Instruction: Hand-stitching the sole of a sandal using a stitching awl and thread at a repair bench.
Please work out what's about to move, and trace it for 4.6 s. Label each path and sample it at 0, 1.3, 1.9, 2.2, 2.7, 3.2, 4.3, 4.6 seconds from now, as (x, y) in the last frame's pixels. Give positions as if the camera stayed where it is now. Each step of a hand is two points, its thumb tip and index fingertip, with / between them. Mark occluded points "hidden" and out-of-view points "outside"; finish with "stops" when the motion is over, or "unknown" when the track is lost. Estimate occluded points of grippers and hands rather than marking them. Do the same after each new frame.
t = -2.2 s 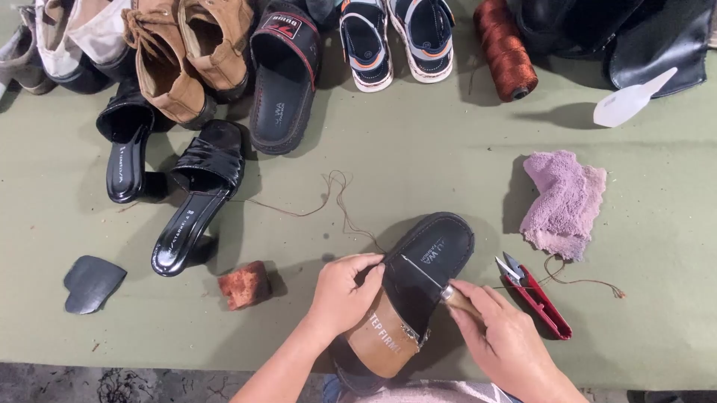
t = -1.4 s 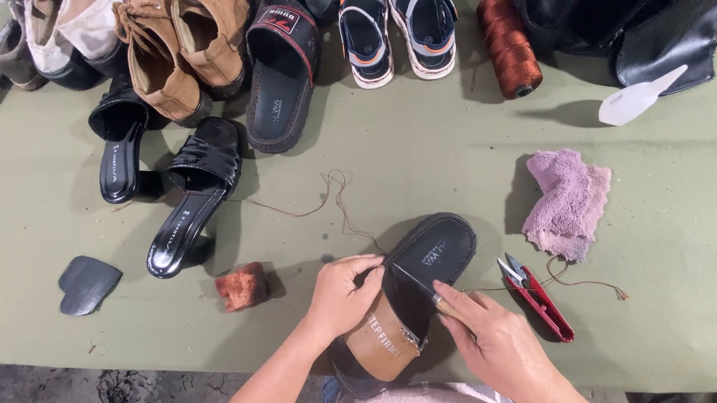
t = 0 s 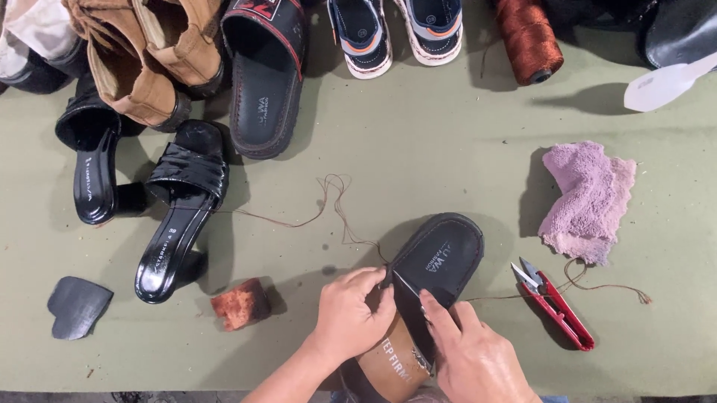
black slide sandal with tan strap: (414, 305) (410, 310) (415, 325) stops
wooden-handled stitching awl: (429, 311) (423, 303) (450, 317) (449, 316) (447, 315) (447, 313) (451, 316) (444, 320)
long strand of brown thread: (358, 241) (358, 241) (367, 244) (363, 234) (362, 226) (363, 226) (363, 240) (366, 242)
left hand: (387, 289)/(386, 273) (388, 290)/(386, 273) (387, 266)/(398, 276) (402, 260)/(398, 266) (413, 257)/(406, 263) (404, 261)/(397, 269) (430, 313)/(412, 246) (405, 302)/(405, 258)
right hand: (437, 334)/(428, 293) (424, 316)/(424, 289) (461, 340)/(447, 304) (460, 338)/(446, 304) (455, 335)/(442, 301) (456, 336)/(442, 299) (464, 326)/(440, 304) (454, 332)/(434, 310)

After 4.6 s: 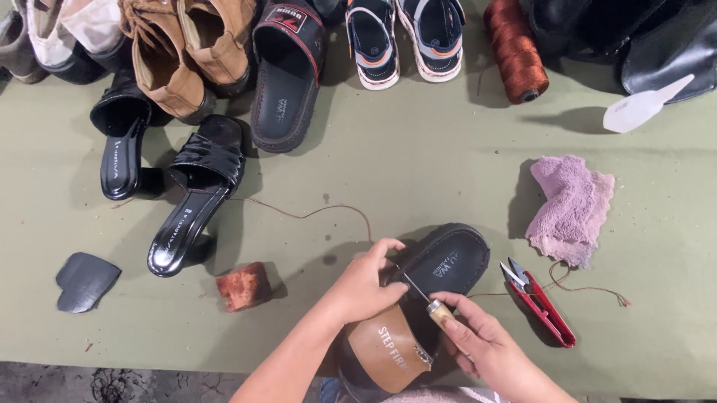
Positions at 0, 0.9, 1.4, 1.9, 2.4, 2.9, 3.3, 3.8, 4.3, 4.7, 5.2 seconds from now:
black slide sandal with tan strap: (410, 309) (414, 308) (414, 305) (420, 313) (428, 320) (425, 319) (416, 315) stops
wooden-handled stitching awl: (438, 310) (448, 323) (449, 329) (461, 332) (470, 330) (455, 322) (445, 316) (446, 316) (448, 315) (454, 314) (438, 297)
left hand: (402, 286)/(404, 249) (403, 286)/(396, 266) (403, 284)/(397, 272) (405, 287)/(394, 271) (416, 286)/(411, 280) (414, 278)/(416, 278) (404, 273)/(407, 276) (406, 272)/(409, 271) (405, 272)/(409, 274) (405, 272)/(404, 279) (396, 274)/(391, 284)
right hand: (446, 320)/(429, 301) (457, 348)/(447, 306) (459, 354)/(450, 310) (474, 356)/(459, 317) (487, 350)/(468, 312) (466, 343)/(453, 304) (456, 338)/(444, 298) (457, 337)/(445, 298) (459, 335)/(448, 298) (464, 334)/(455, 297) (448, 315)/(439, 282)

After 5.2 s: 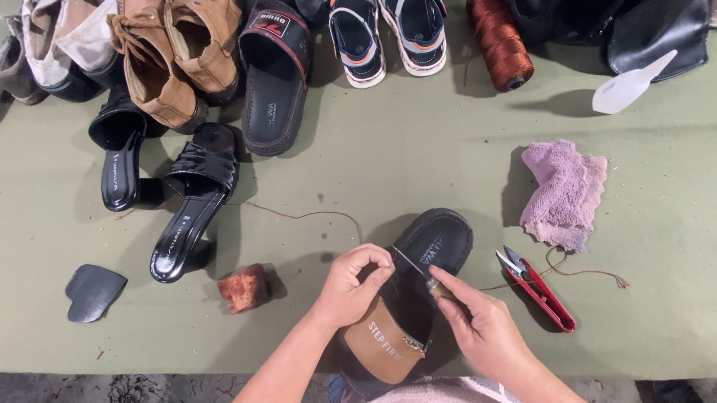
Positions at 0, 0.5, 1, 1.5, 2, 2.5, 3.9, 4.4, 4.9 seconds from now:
wooden-handled stitching awl: (435, 287) (453, 304) (479, 228) (488, 224) stops
long strand of brown thread: (360, 232) (361, 231) (360, 231) (378, 257) (414, 259) (418, 251) (404, 254) (355, 221) (366, 218)
left hand: (390, 266)/(385, 276) (392, 266)/(391, 274) (379, 265)/(398, 266) (377, 255)/(392, 251) (395, 265)/(406, 260) (398, 239)/(394, 247) (399, 241)/(398, 251) (340, 179)/(342, 188) (387, 246)/(360, 268)
right hand: (445, 304)/(434, 272) (465, 324)/(448, 287) (478, 248)/(478, 226) (392, 279)/(394, 272) (433, 253)/(432, 254) (570, 282)/(563, 278) (425, 272)/(429, 265) (426, 272)/(426, 262) (421, 278)/(426, 266)

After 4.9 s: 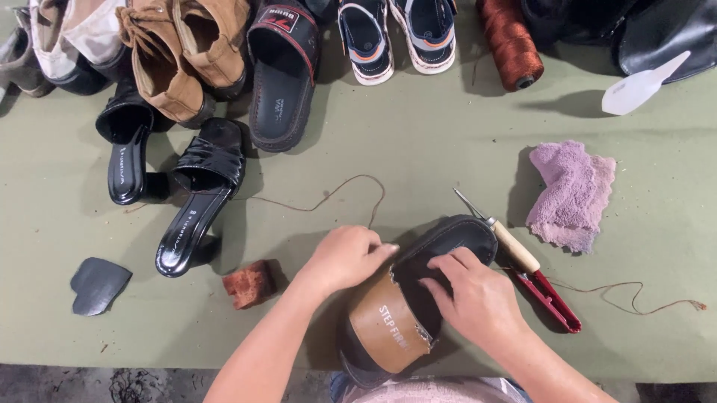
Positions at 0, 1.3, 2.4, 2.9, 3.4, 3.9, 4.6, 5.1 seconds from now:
wooden-handled stitching awl: (495, 226) (495, 226) (495, 226) (496, 225) (515, 214) (461, 302) stops
long strand of brown thread: (373, 218) (405, 254) (404, 253) (399, 219) stops
left hand: (394, 246)/(367, 269) (409, 233)/(407, 243) (411, 213)/(403, 227) (381, 254)/(376, 240) (401, 258)/(398, 244) (401, 265)/(405, 255) stops
right hand: (428, 279)/(433, 267) (433, 299)/(436, 299) (437, 280)/(434, 287) (505, 240)/(508, 232) (526, 247)/(524, 207) (473, 324)/(464, 284) stops

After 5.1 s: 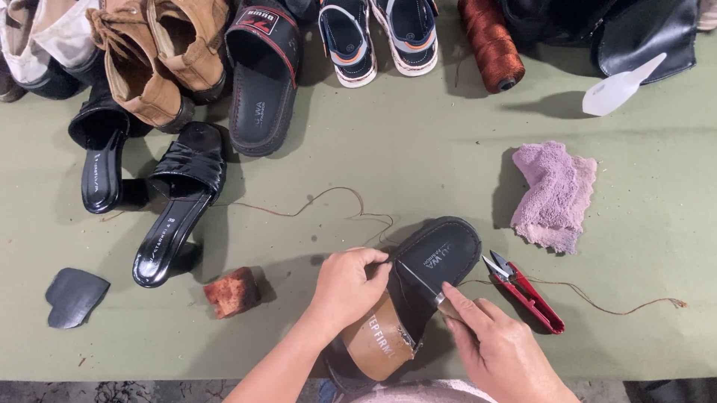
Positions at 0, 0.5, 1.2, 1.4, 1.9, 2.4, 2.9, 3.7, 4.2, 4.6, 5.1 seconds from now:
wooden-handled stitching awl: (445, 302) (438, 305) (416, 284) (406, 273) (423, 307) (422, 304) (422, 302) (424, 300) stops
long strand of brown thread: (388, 222) (388, 222) (388, 222) (388, 222) (388, 222) (391, 228) (387, 226) (375, 237) (357, 237) (355, 240) (353, 231)
left hand: (385, 265)/(389, 260) (387, 266)/(390, 267) (381, 261)/(381, 267) (380, 262)/(375, 273) (376, 282)/(376, 299) (391, 250)/(385, 255) (388, 243)/(381, 249) (388, 275)/(389, 252) (386, 272)/(384, 281) (371, 264)/(366, 285) (348, 261)/(352, 252)
right hand: (454, 325)/(446, 285) (449, 323)/(431, 284) (422, 311)/(410, 273) (419, 306)/(406, 264) (431, 325)/(421, 288) (430, 321)/(423, 287) (430, 321)/(423, 285) (434, 315)/(421, 286) (435, 313)/(423, 287) (443, 305)/(422, 286) (442, 304)/(422, 285)

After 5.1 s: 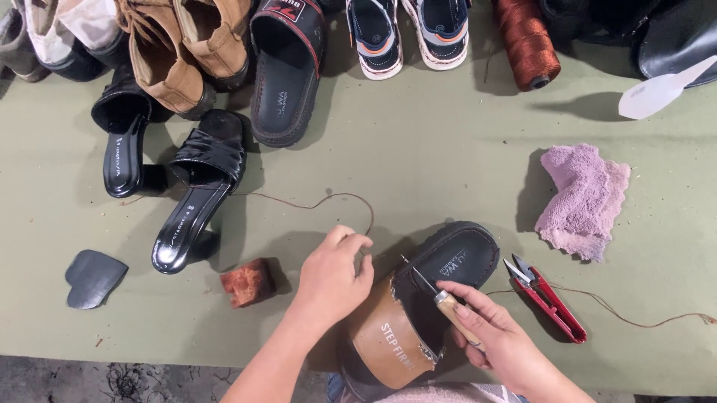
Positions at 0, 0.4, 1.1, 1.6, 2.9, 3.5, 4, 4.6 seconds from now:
wooden-handled stitching awl: (446, 301) (443, 301) (453, 318) (456, 319) (480, 326) (475, 324) (479, 320) hidden
long strand of brown thread: (369, 227) (365, 235) (368, 239) (367, 243) (439, 278) (430, 270) (427, 268) (412, 255)
left hand: (365, 258)/(368, 249) (410, 278)/(404, 259) (408, 278)/(393, 277) (409, 278)/(402, 271) (402, 271)/(393, 248) (430, 268)/(423, 268) (425, 271)/(420, 281) (399, 251)/(411, 257)
right hand: (458, 306)/(438, 286) (451, 311)/(434, 292) (463, 338)/(454, 302) (469, 343)/(459, 307) (496, 356)/(487, 313) (492, 352)/(480, 309) (492, 350)/(484, 307) (518, 367)/(495, 325)

